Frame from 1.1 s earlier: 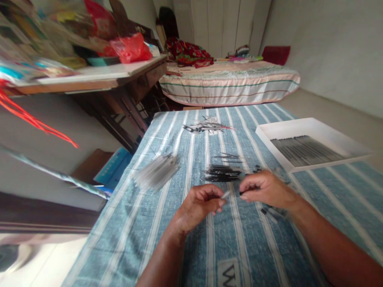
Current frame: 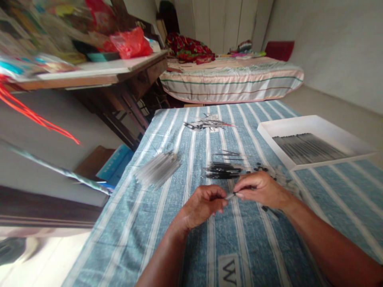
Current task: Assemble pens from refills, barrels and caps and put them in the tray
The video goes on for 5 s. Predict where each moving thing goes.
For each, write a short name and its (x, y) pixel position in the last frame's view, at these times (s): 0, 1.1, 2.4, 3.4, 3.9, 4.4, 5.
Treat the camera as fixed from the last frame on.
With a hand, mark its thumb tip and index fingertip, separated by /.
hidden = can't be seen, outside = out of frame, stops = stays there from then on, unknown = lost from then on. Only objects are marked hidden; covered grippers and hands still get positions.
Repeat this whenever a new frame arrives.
translucent pen barrel: (226, 198) (225, 196) (227, 198) (228, 197) (208, 198) (217, 195) (214, 187)
small black pen end plug: (235, 193) (232, 190) hidden hidden hidden (207, 169) (194, 168)
left hand: (229, 204)/(229, 205) (228, 201)/(229, 204) (226, 204)/(227, 207) (227, 203)/(226, 205) (217, 183)/(214, 188) (218, 180)/(213, 183) (212, 178)/(208, 179)
right hand: (237, 195)/(235, 197) (232, 196)/(231, 192) (230, 195)/(238, 203) (233, 191)/(243, 198) (270, 199)/(275, 202) (275, 215)/(277, 222) (246, 211)/(249, 214)

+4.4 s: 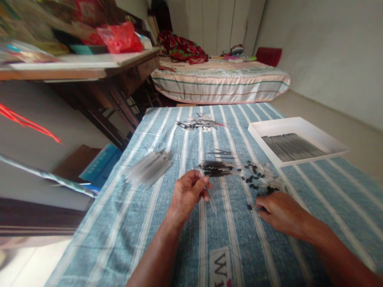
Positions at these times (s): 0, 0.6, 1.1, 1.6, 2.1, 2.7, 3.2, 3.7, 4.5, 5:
translucent pen barrel: (208, 192) (205, 185) (210, 187) (212, 187) (216, 185) (279, 149) (281, 150) (284, 151) hidden hidden
small black pen end plug: (199, 167) (185, 167) (189, 168) (190, 169) (196, 170) hidden hidden hidden hidden hidden
translucent pen cap: hidden (235, 203) (229, 202) (225, 197) (225, 191) hidden hidden hidden hidden hidden
translucent pen barrel: hidden hidden hidden hidden hidden hidden hidden hidden (158, 168) (191, 172)
left hand: (210, 177)/(205, 181) (203, 176)/(200, 176) (206, 177)/(204, 180) (208, 177)/(206, 180) (214, 177)/(213, 179) (190, 168)/(187, 169) (190, 168)/(187, 170) (158, 168)/(157, 168) (166, 177)/(167, 180) (189, 181)/(191, 173)
right hand: (263, 210)/(265, 217) (236, 206)/(239, 209) (228, 205)/(231, 210) (226, 200)/(227, 206) (228, 189)/(231, 200) (282, 147)/(284, 149) (283, 150)/(285, 153) (283, 147)/(287, 154) (248, 172)/(251, 180) (232, 179)/(232, 184)

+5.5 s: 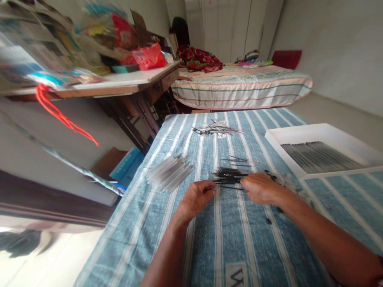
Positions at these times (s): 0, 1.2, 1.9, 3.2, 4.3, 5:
translucent pen barrel: (212, 186) (228, 194) (229, 192) (233, 204) stops
small black pen end plug: (268, 221) (268, 221) (264, 216) (240, 202) (240, 202) hidden
left hand: (215, 193)/(218, 191) (228, 203)/(232, 203) (232, 197)/(235, 188) (235, 210)/(242, 210) stops
right hand: (251, 190)/(250, 193) (245, 192)/(241, 195) (269, 218)/(273, 228) (244, 205)/(241, 205) (240, 204)/(248, 212) (240, 201)/(251, 214)

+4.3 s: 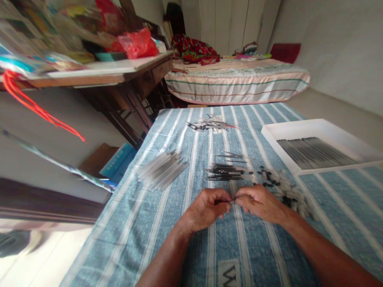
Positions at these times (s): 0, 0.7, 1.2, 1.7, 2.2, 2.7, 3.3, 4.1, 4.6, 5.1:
translucent pen barrel: (227, 203) (229, 202) (229, 198) (229, 198) (219, 184) (214, 187) (214, 186) (219, 187) (219, 187) (273, 164)
small black pen end plug: (234, 200) hidden hidden hidden hidden (210, 167) (195, 168) (201, 171) (206, 170) hidden
translucent pen cap: hidden hidden hidden hidden hidden (268, 184) (239, 208) (233, 200) (230, 198) hidden
left hand: (228, 208)/(233, 210) (230, 208)/(233, 210) (231, 204)/(235, 204) (227, 202)/(226, 208) (223, 191)/(217, 196) (221, 186)/(216, 186) (215, 179)/(212, 179) (220, 180)/(219, 184) (223, 182)/(220, 183) (212, 172)/(207, 170)
right hand: (234, 201)/(242, 210) (234, 199)/(244, 212) (234, 193)/(245, 204) (234, 191)/(244, 202) (281, 191)/(278, 192) (273, 190)/(274, 191) (240, 212)/(246, 212) (234, 205)/(239, 211) (231, 202)/(238, 211) (269, 164)/(266, 168)

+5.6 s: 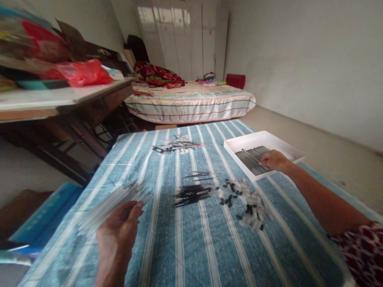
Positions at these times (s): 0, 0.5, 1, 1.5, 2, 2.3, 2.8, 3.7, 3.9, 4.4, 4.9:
translucent pen barrel: hidden hidden hidden (133, 207) (163, 208) (169, 211) (168, 210) (146, 220) (144, 220) (144, 218) (141, 218)
black pen refill: hidden hidden hidden hidden (195, 205) (195, 209) (203, 198) (188, 240) (188, 240) (184, 233) (178, 235)
left hand: (143, 204)/(139, 203) (138, 206)/(134, 205) (117, 214)/(119, 214) (141, 219)/(144, 218) (159, 216)/(162, 216) (168, 221)/(172, 218) (170, 217)/(174, 207) (136, 208)/(132, 207) (135, 208)/(131, 207) (137, 208)/(132, 208) (128, 210)/(125, 210)

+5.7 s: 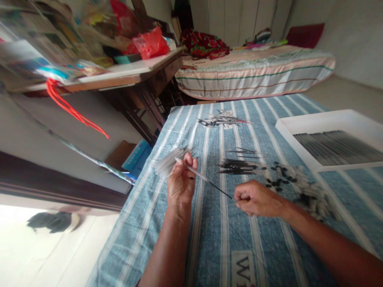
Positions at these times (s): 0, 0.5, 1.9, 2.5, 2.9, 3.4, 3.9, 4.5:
translucent pen barrel: (192, 169) (191, 169) (235, 185) (223, 179) (238, 186) (247, 192) (248, 194) (244, 194)
black pen refill: (221, 190) (222, 187) (247, 183) hidden hidden hidden hidden hidden
small black pen end plug: hidden hidden hidden (276, 184) (268, 184) (256, 189) (256, 191) (252, 191)
left hand: (183, 162)/(182, 157) (182, 162)/(182, 159) (228, 180)/(227, 171) (227, 179)/(228, 164) (241, 189)/(246, 180) (251, 197)/(256, 191) (249, 200)/(256, 195) (246, 201)/(254, 200)
right hand: (240, 206)/(242, 207) (239, 202)/(243, 203) (257, 182)/(261, 191) (281, 185)/(280, 189) (268, 188)/(270, 189) (256, 193)/(257, 191) (255, 195)/(256, 194) (252, 196)/(253, 197)

